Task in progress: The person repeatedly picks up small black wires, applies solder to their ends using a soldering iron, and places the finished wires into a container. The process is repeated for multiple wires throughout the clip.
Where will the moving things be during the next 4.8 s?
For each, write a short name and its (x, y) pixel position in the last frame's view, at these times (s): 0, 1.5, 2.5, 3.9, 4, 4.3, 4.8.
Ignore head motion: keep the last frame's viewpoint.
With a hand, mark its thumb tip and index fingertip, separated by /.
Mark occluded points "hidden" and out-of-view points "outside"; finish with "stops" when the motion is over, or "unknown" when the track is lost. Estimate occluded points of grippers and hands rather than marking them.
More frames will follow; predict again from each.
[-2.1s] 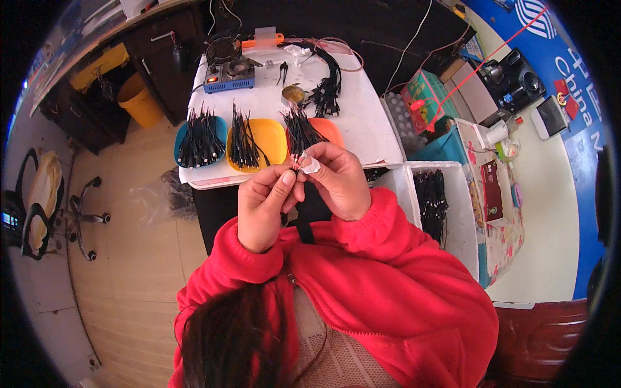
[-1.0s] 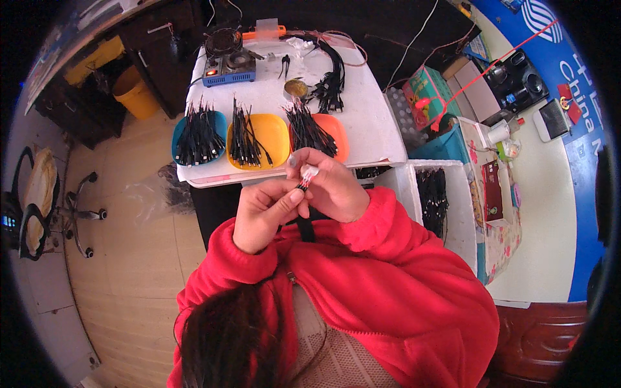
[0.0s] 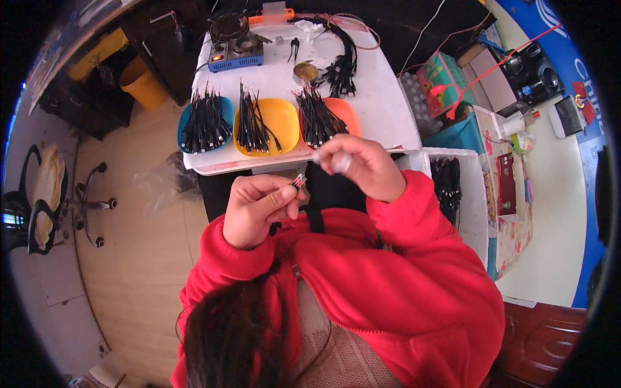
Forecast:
black multi-head cable bundle: (296, 185) (309, 198) (308, 206) (308, 205) (308, 205) (302, 218) (299, 206)
left hand: (290, 188)/(301, 192) (308, 203)/(310, 203) (303, 208)/(309, 206) (304, 209)/(305, 201) (304, 209)/(305, 200) (293, 205)/(306, 203) (296, 208)/(306, 200)
right hand: (333, 154)/(327, 154) (330, 191)/(327, 177) (332, 197)/(332, 192) (321, 202)/(317, 198) (322, 200)/(316, 202) (321, 207)/(322, 197) (316, 203)/(318, 194)

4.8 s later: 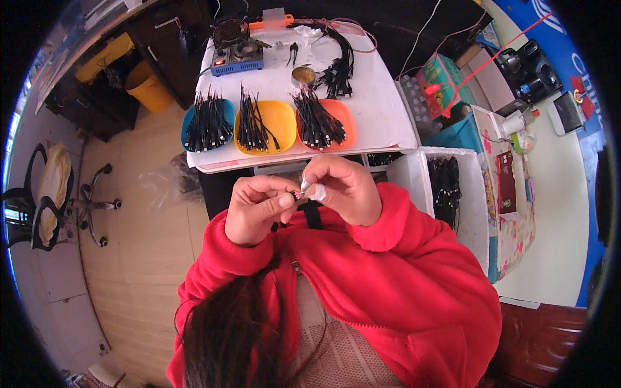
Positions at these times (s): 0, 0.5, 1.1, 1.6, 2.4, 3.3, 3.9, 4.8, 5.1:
black multi-head cable bundle: (292, 197) (285, 142) (279, 75) (281, 77) (222, 52) (234, 36) (308, 104) (436, 163) hidden
left hand: (289, 199)/(298, 191) (280, 142)/(286, 137) (301, 80)/(301, 76) (301, 79)/(301, 78) (231, 56)/(231, 53) (241, 47)/(242, 43) (274, 108)/(280, 80) (207, 138)/(207, 135) (222, 112)/(213, 113)
right hand: (308, 194)/(310, 186) (310, 140)/(307, 139) (316, 142)/(310, 153) (314, 145)/(308, 152) (311, 148)/(308, 157) (315, 150)/(311, 158) (321, 142)/(313, 134) (428, 153)/(431, 152) (283, 121)/(287, 120)

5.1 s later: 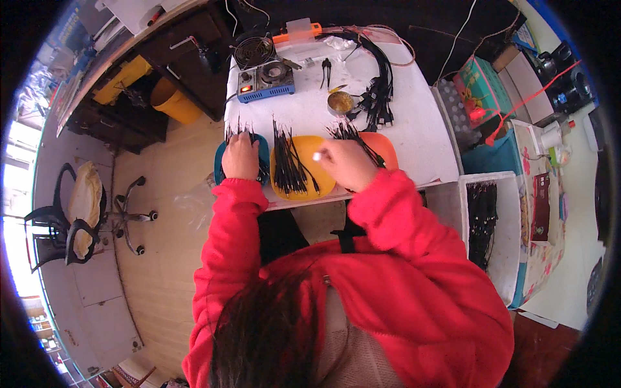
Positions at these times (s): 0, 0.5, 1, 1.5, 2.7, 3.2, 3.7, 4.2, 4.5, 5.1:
short black connector wire: hidden (237, 154) (265, 194) (311, 237) (323, 256) (325, 261) (327, 258) (336, 235) (324, 208) (321, 211)
short black connector wire: (307, 170) (306, 160) (310, 208) (323, 254) (327, 267) (327, 273) (329, 270) (339, 240) (327, 210) (323, 217)
left hand: (255, 143)/(246, 144) (239, 141)/(238, 141) (261, 187)/(277, 184) (304, 235)/(315, 232) (322, 248)/(329, 240) (320, 261)/(328, 254) (324, 259)/(330, 257) (331, 241)/(338, 232) (326, 210)/(332, 208) (318, 198)/(323, 193)
right hand: (321, 156)/(325, 154) (303, 142)/(309, 144) (310, 204)/(314, 202) (325, 255)/(336, 250) (343, 247)/(340, 237) (341, 254)/(336, 246) (341, 250)/(336, 240) (340, 222)/(331, 225) (363, 151)/(363, 148) (365, 154)/(368, 151)

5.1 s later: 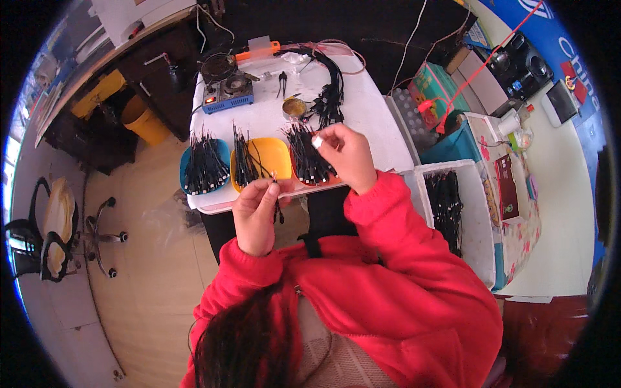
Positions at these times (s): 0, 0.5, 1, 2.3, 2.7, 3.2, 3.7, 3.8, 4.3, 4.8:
short black connector wire: (277, 199) (287, 212) (293, 208) (294, 207) (300, 216) (287, 196) (283, 203) (290, 201) (257, 198) (280, 242)
short black connector wire: (278, 202) (289, 214) (295, 208) (296, 207) (302, 216) (289, 196) (285, 205) (292, 202) (260, 199) (282, 243)
short black connector wire: (318, 150) (294, 216) (298, 208) (297, 207) (303, 216) (290, 195) (286, 205) (293, 202) (261, 199) (283, 243)
long black USB cable: hidden hidden hidden hidden hidden (341, 87) (324, 118) (309, 170) (256, 196) (295, 227)
left hand: (274, 186)/(278, 182) (282, 197)/(287, 189) (290, 204)/(296, 202) (289, 204)/(295, 201) (295, 216)/(306, 215) (287, 190)/(297, 192) (281, 181)/(289, 184) (286, 174)/(294, 178) (253, 184)/(266, 188) (275, 227)/(288, 226)
right hand: (316, 146)/(319, 144) (293, 206)/(296, 201) (306, 193)/(303, 190) (309, 196)/(304, 193) (310, 198)/(299, 199) (345, 93)/(351, 102) (327, 115)/(331, 123) (312, 165)/(320, 170) (286, 233)/(289, 226) (294, 211)/(288, 207)

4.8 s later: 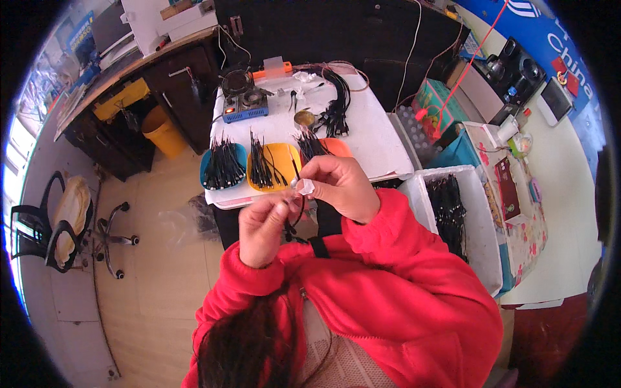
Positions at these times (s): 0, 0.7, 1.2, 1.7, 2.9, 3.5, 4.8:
short black connector wire: (288, 219) (287, 186) (295, 188) (300, 192) (297, 199) (295, 212) (306, 215)
short black connector wire: (290, 220) (288, 186) (296, 188) (302, 192) (298, 199) (297, 212) (307, 215)
short black connector wire: (291, 220) (289, 186) (297, 188) (303, 192) (299, 199) (298, 213) (308, 216)
long black USB cable: (302, 202) (295, 212) (299, 206) (303, 207) (296, 204) (296, 217) (305, 218)
left hand: (284, 204)/(296, 204) (284, 180)/(293, 171) (291, 186)/(301, 187) (296, 191)/(306, 195) (295, 198)/(306, 202) (293, 215)/(304, 219) (303, 223)/(307, 217)
right hand: (301, 187)/(297, 185) (298, 193)/(300, 189) (310, 182)/(307, 179) (317, 181)/(315, 176) (302, 187)/(297, 180) (337, 161)/(331, 167) (325, 213)/(322, 203)

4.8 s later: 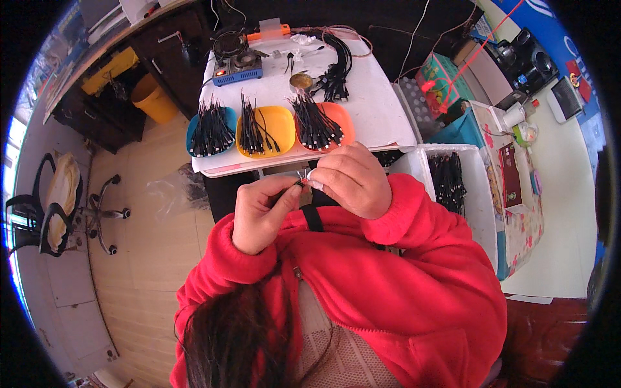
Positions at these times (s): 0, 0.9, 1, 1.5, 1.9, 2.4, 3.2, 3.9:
short black connector wire: (299, 185) (293, 195) (294, 196) (283, 208) (292, 217) (291, 200) (293, 214) (283, 143)
short black connector wire: (300, 185) (294, 195) (295, 197) (284, 208) (293, 217) (292, 200) (294, 214) (283, 143)
short black connector wire: (301, 186) (295, 196) (296, 197) (285, 209) (294, 218) (293, 201) (295, 214) (284, 143)
long black USB cable: (298, 189) (292, 196) (293, 198) (282, 214) (292, 219) (291, 202) (293, 218) (281, 148)
left hand: (295, 195)/(300, 188) (291, 196)/(297, 194) (291, 200)/(299, 201) (277, 210)/(286, 202) (291, 219)/(296, 213) (289, 202)/(295, 195) (284, 202)/(297, 203) (278, 141)/(287, 139)
right hand: (320, 183)/(318, 173) (312, 190)/(306, 172) (310, 193)/(301, 177) (337, 168)/(335, 155) (312, 213)/(310, 202) (315, 197)/(312, 184) (304, 198)/(306, 192) (293, 136)/(293, 135)

